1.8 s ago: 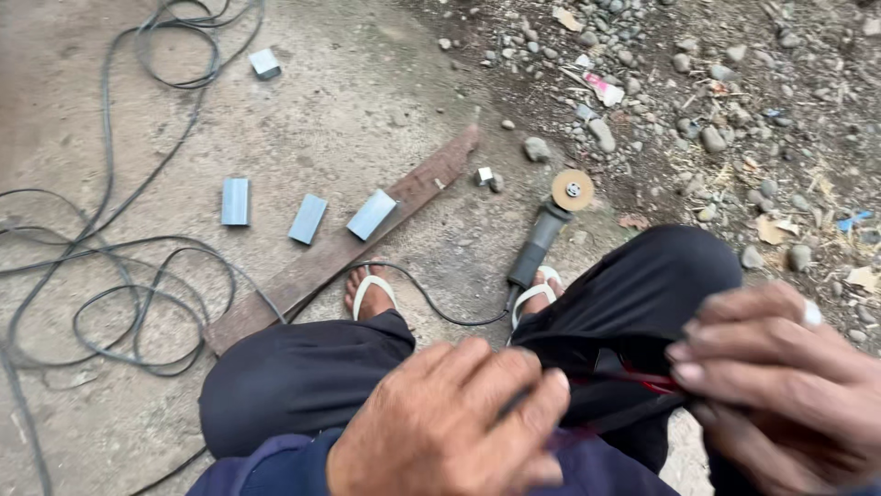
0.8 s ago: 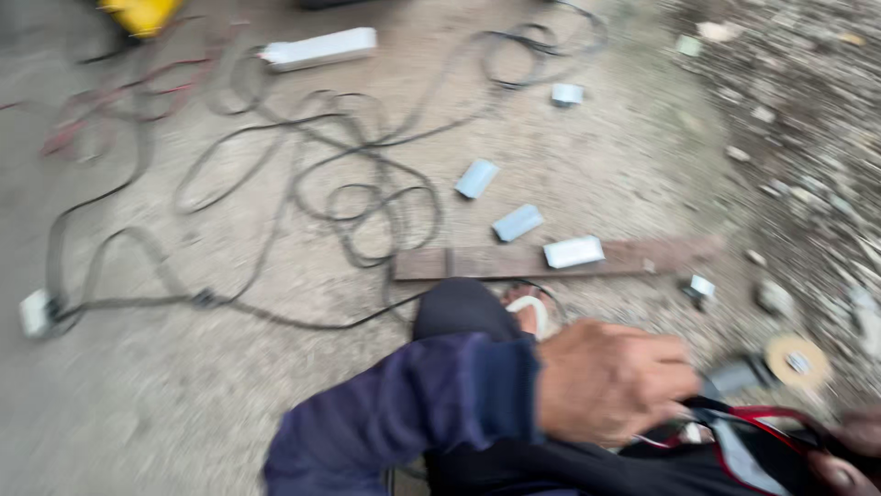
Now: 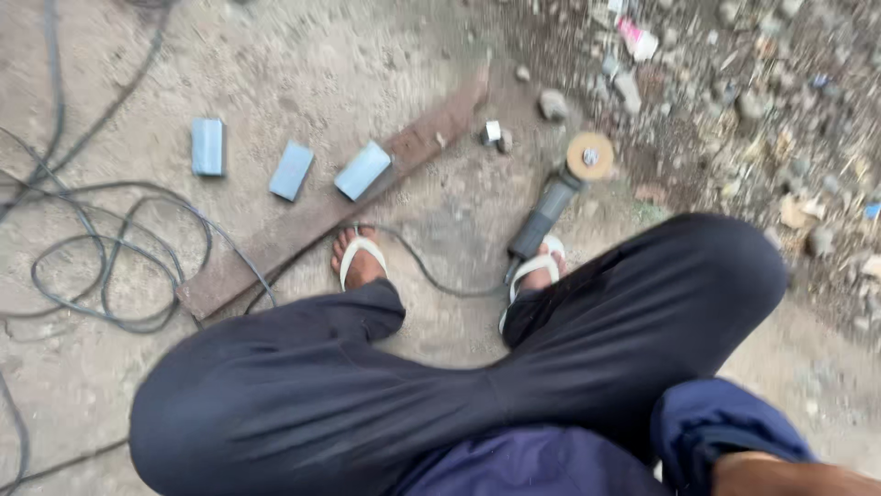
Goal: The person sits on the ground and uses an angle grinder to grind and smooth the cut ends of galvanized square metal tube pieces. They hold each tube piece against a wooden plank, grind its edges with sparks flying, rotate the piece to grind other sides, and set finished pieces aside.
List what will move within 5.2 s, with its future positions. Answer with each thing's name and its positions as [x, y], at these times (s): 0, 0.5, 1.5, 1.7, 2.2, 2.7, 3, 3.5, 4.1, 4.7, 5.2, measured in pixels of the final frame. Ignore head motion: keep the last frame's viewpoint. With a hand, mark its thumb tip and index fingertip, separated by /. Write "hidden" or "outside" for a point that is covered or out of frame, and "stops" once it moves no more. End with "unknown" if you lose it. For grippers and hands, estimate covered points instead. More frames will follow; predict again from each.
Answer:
grey corded angle grinder: [555, 201] [555, 201] [577, 169] [553, 172] [487, 117] [507, 126] [505, 110] [514, 112] [504, 137] [496, 141] [484, 142]
galvanized square tube piece: [362, 171] [362, 171] [362, 171] [362, 171] [362, 171] [362, 171] [362, 171] [352, 154] [416, 109] [410, 122] [404, 131]
left hand: [415, 283]/[405, 276] [397, 264]/[386, 260] [560, 251]/[536, 210] [558, 234]/[528, 181] [507, 193]/[484, 147] [526, 205]/[495, 166] [525, 183]/[498, 149] [371, 168]/[335, 137] [423, 109]/[410, 69] [415, 124]/[406, 86] [410, 132]/[396, 96]
right hand: outside/[765, 481] [699, 391]/[704, 339] [548, 158]/[571, 143] [522, 172]/[553, 140] [508, 81]/[470, 84] [527, 74]/[487, 95] [529, 62]/[486, 81] [494, 128]/[505, 115] [484, 164]/[517, 135] [480, 172]/[506, 137] [471, 172]/[482, 145]

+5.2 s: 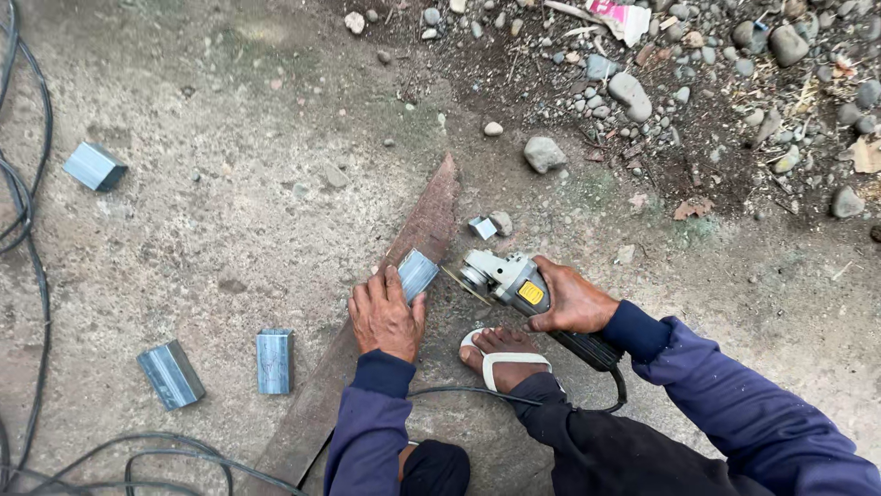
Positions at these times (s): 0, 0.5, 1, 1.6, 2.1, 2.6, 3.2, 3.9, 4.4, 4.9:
grey corded angle grinder: [529, 289] [524, 283] [522, 279] [515, 270] [511, 271] [511, 268] [510, 266] [500, 266] stops
galvanized square tube piece: [412, 277] [411, 275] [410, 274] [416, 268] [419, 265] [419, 264] stops
left hand: [423, 289]/[389, 255] [420, 286]/[385, 253] [422, 282]/[386, 247] [421, 280]/[382, 244] [420, 279]/[382, 248] [418, 280]/[381, 249] [414, 277]/[382, 251] [400, 278]/[376, 247] stops
right hand: [524, 327]/[518, 267] [517, 321]/[511, 255] [520, 315]/[515, 255] [505, 313]/[496, 241] [496, 313]/[486, 242] [499, 310]/[491, 244] [496, 310]/[489, 239] [480, 313]/[470, 237] stops

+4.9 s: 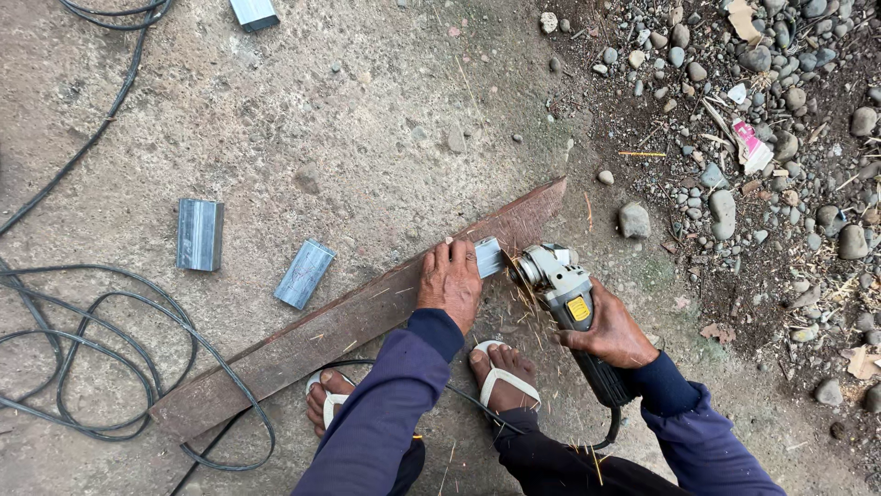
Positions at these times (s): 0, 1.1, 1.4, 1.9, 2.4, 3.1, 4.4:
right hand: [541, 337]/[553, 269] [540, 337]/[552, 268] [537, 336]/[551, 268] [535, 333]/[549, 262] [535, 332]/[549, 264] [537, 330]/[549, 260] [524, 329]/[543, 257]

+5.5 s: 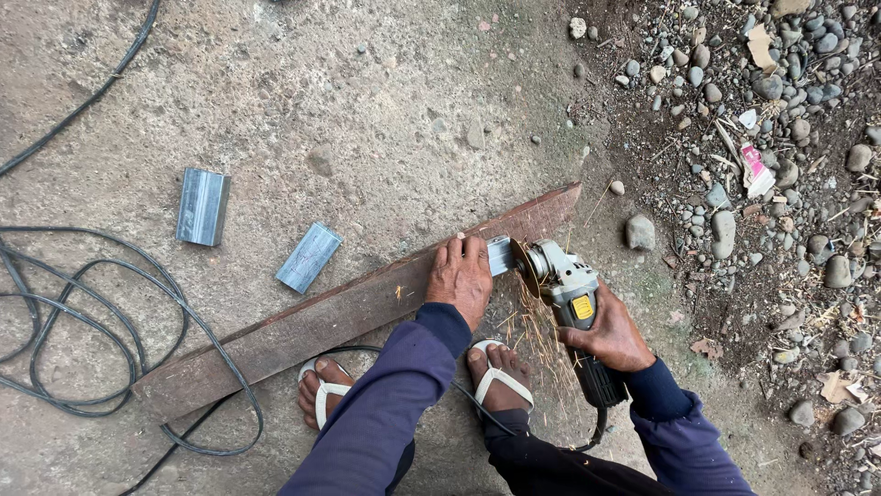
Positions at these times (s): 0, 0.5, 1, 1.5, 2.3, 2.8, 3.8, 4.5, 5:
grey corded angle grinder: [578, 302] [578, 302] [576, 305] [575, 302] [575, 300] [574, 298] [574, 297] [572, 296] [590, 316]
galvanized square tube piece: [496, 256] [495, 257] [495, 257] [495, 256] [495, 256] [494, 256] [493, 254] [494, 256] [487, 274]
left hand: [474, 269]/[477, 240] [474, 267]/[476, 242] [476, 269]/[474, 238] [476, 268]/[476, 238] [471, 269]/[473, 240] [472, 267]/[475, 238] [474, 264]/[476, 237] [473, 268]/[475, 243] [490, 292]/[482, 249]
right hand: [538, 330]/[560, 262] [538, 329]/[559, 263] [534, 331]/[559, 264] [538, 331]/[558, 267] [539, 330]/[558, 269] [537, 330]/[559, 265] [534, 327]/[554, 262] [540, 326]/[560, 269] [571, 349]/[607, 296]

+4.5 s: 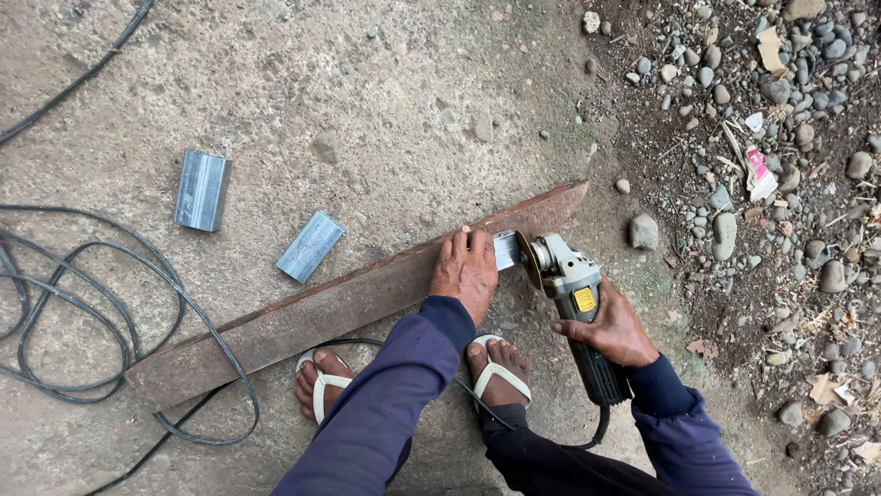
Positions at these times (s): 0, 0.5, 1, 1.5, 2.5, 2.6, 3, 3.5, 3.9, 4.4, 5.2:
grey corded angle grinder: [580, 295] [595, 316] [592, 328] [589, 328] [592, 333] [595, 328] [599, 323] [591, 326] [590, 326] [585, 333] [597, 327]
galvanized square tube piece: [501, 252] [496, 270] [489, 283] [490, 292] stops
left hand: [480, 263]/[483, 239] [499, 288]/[492, 245] [484, 304]/[493, 257] [488, 308]/[494, 262] [486, 313]/[492, 269] [482, 310]/[492, 275] [483, 307]/[496, 284] [489, 307]/[503, 282] [492, 309]/[505, 281] [499, 309]/[508, 278] [506, 310]/[487, 272]
right hand: [546, 324]/[567, 267] [575, 347]/[612, 296] [578, 363]/[613, 315] [575, 365]/[608, 312] [576, 370]/[609, 313] [578, 365]/[614, 313] [589, 359]/[626, 311] [580, 364]/[617, 320] [579, 363]/[614, 319] [577, 371]/[610, 320] [587, 363]/[626, 314]

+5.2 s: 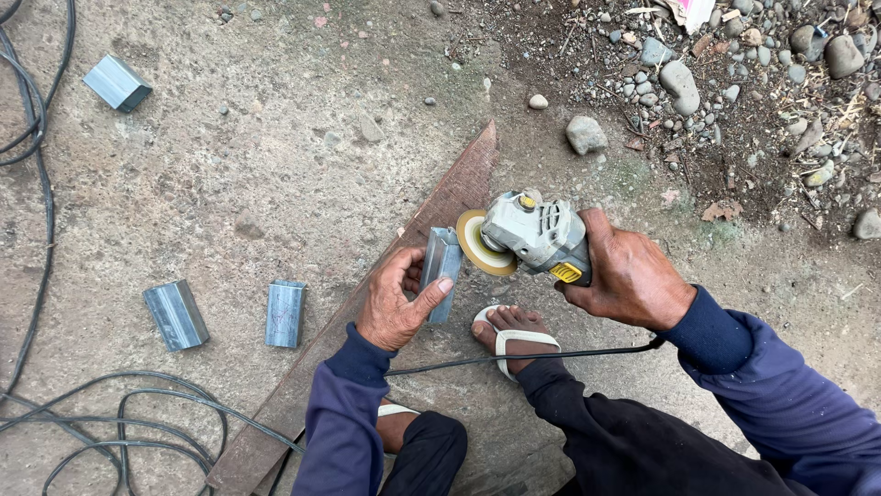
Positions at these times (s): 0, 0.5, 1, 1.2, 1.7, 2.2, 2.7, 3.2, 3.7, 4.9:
grey corded angle grinder: [562, 248] [558, 252] [559, 262] [558, 261] [555, 260] [556, 255] [558, 245] [558, 250] [557, 257] [550, 266]
galvanized square tube piece: [440, 274] [431, 267] [426, 256] [426, 251] [433, 255] [434, 257] [441, 283] [444, 289] [447, 291] [445, 297]
left hand: [457, 281]/[433, 251] [450, 283]/[422, 241] [439, 275]/[414, 229] [436, 269]/[410, 227] [447, 274]/[420, 231] [448, 275]/[420, 231] [443, 305]/[439, 260] [446, 310]/[447, 262] [446, 309]/[453, 262] [450, 302]/[456, 271]
right hand: [569, 287]/[583, 222] [571, 294]/[578, 227] [574, 303]/[576, 230] [572, 304]/[574, 229] [568, 299]/[571, 229] [568, 297]/[575, 225] [567, 285]/[578, 216] [568, 293]/[578, 225] [571, 297]/[574, 224] [569, 304]/[572, 236]

